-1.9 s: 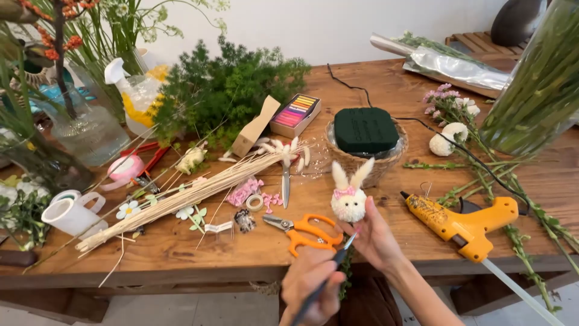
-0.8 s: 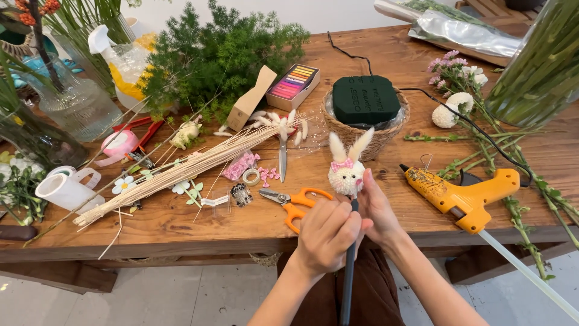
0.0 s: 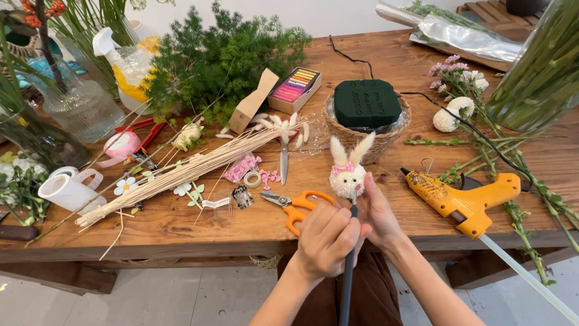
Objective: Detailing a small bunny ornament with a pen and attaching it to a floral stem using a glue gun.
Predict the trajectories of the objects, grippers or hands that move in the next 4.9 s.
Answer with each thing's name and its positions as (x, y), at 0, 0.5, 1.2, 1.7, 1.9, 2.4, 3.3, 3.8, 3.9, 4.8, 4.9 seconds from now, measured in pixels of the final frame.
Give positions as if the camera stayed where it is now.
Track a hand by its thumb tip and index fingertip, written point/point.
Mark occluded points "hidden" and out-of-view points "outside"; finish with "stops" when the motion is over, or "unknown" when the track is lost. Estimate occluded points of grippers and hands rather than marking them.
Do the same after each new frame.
dark-handled paintbrush pen: (350, 261) (355, 255) (356, 258) (354, 255) (349, 258) (354, 254) (295, 231) (282, 222) (286, 218) (273, 68) (275, 68)
left hand: (367, 231)/(356, 225) (373, 229)/(361, 222) (374, 233)/(362, 224) (372, 229)/(360, 225) (366, 232)/(357, 227) (371, 229)/(360, 226) (321, 211)/(324, 220) (306, 204)/(311, 209) (310, 204)/(315, 208) (280, 68)/(282, 72) (282, 71)/(283, 77)

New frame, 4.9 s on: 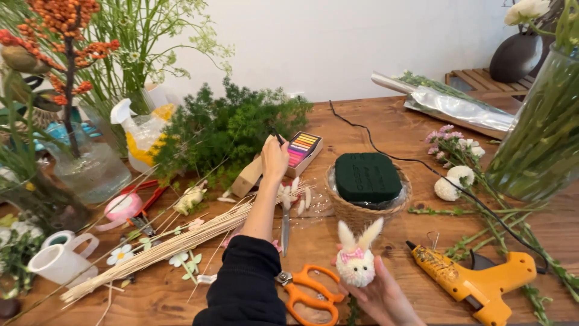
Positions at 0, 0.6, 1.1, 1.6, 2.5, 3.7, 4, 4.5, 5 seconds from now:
dark-handled paintbrush pen: (279, 139) (282, 144) (256, 211) (287, 324) outside (283, 321) (281, 319) (288, 316) (210, 172)
left hand: (285, 142)/(286, 146) (288, 147)/(289, 153) (254, 211)/(260, 215) (311, 309)/(317, 302) (319, 313)/(325, 314) (306, 306)/(316, 307) (307, 302)/(316, 308) (315, 303)/(325, 309) (225, 160)/(229, 158)

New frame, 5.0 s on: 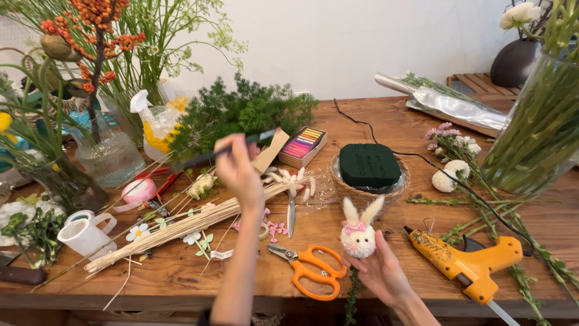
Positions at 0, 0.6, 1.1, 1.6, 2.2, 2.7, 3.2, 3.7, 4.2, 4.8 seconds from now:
dark-handled paintbrush pen: (226, 150) (279, 128) (281, 133) (285, 131) (270, 131) (314, 308) (356, 310) (360, 312) (357, 310) (365, 312)
left hand: (240, 140)/(244, 139) (285, 131)/(287, 135) (286, 137)/(288, 143) (293, 137)/(293, 146) (281, 128)/(286, 133) (337, 298)/(339, 286) (373, 295)/(365, 279) (373, 299)/(364, 290) (372, 299)/(365, 282) (378, 300)/(366, 291)
right hand: (378, 231)/(344, 224) (373, 231)/(340, 226) (376, 233)/(342, 232) (375, 233)/(341, 229) (372, 232)/(340, 227) (369, 230)/(341, 227) (369, 232)/(336, 229) (368, 233)/(337, 228) (370, 233)/(336, 233) (369, 233)/(336, 234)

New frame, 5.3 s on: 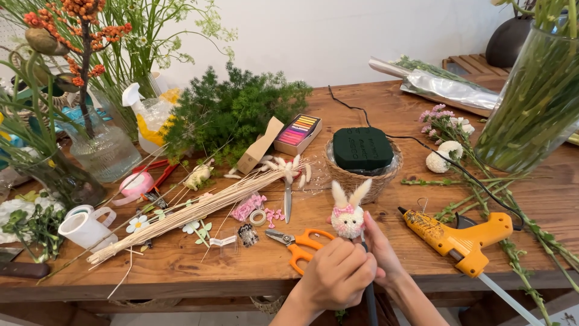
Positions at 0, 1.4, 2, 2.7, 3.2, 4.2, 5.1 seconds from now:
dark-handled paintbrush pen: (368, 283) (353, 281) (365, 283) (275, 264) (282, 257) (355, 290) (284, 227)
left hand: (378, 272)/(369, 263) (366, 280)/(358, 265) (363, 273)/(370, 261) (294, 251)/(305, 251) (302, 246)/(311, 245) (368, 280)/(362, 267) (288, 223)/(299, 227)

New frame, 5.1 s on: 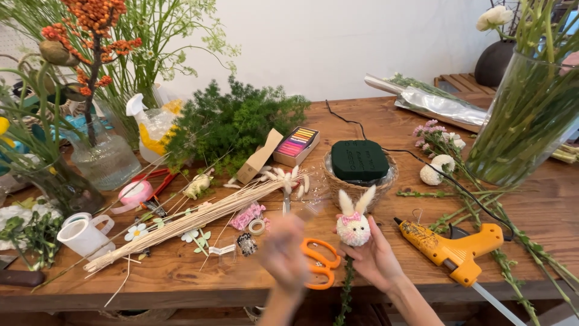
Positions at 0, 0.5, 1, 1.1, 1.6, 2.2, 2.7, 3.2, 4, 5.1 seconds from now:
dark-handled paintbrush pen: (285, 234) (260, 142) (279, 138) (283, 138) (267, 140) (338, 282) (345, 279) (347, 278) (281, 237) (290, 235)
white flower bunny with pink bow on a stem: (354, 229) (353, 226) (352, 231) (351, 233) (350, 232) (344, 229) (343, 229) (344, 229) (344, 229) (355, 138)
left hand: (289, 230)/(299, 234) (268, 141)/(272, 143) (283, 140)/(286, 143) (289, 138)/(292, 145) (285, 132)/(288, 137) (353, 266)/(344, 263) (356, 260)/(346, 260) (359, 258)/(347, 260) (277, 232)/(289, 222) (379, 188)/(380, 189)
right hand: (368, 217)/(337, 216) (368, 217)/(341, 212) (369, 219)/(338, 217) (369, 220)/(337, 219) (366, 220)/(337, 217) (361, 221)/(336, 217) (361, 220)/(335, 219) (361, 221)/(336, 219) (356, 266)/(350, 244) (372, 239)/(366, 220)

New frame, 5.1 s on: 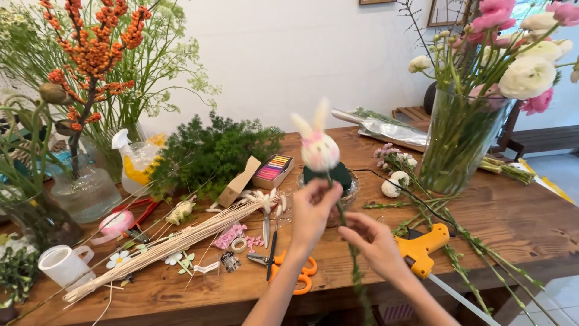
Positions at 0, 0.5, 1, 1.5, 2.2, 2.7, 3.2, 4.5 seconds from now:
white flower bunny with pink bow on a stem: (320, 152) (361, 152) (468, 201) (478, 208) (474, 202) stops
white pompom chrysanthemum on a stem: (391, 187) (391, 187) (391, 187) (391, 187) (391, 187) (402, 182) (408, 112) (330, 261)
left hand: (341, 189)/(342, 191) (409, 168)/(410, 162) (468, 294)/(469, 273) (439, 276)/(447, 266) unknown
right hand: (340, 234)/(334, 220) (438, 202)/(433, 194) (546, 234)/(539, 231) (559, 238)/(542, 237) (425, 202)/(425, 203) (429, 178)/(439, 184) (434, 141)/(431, 148) (327, 284)/(325, 283)

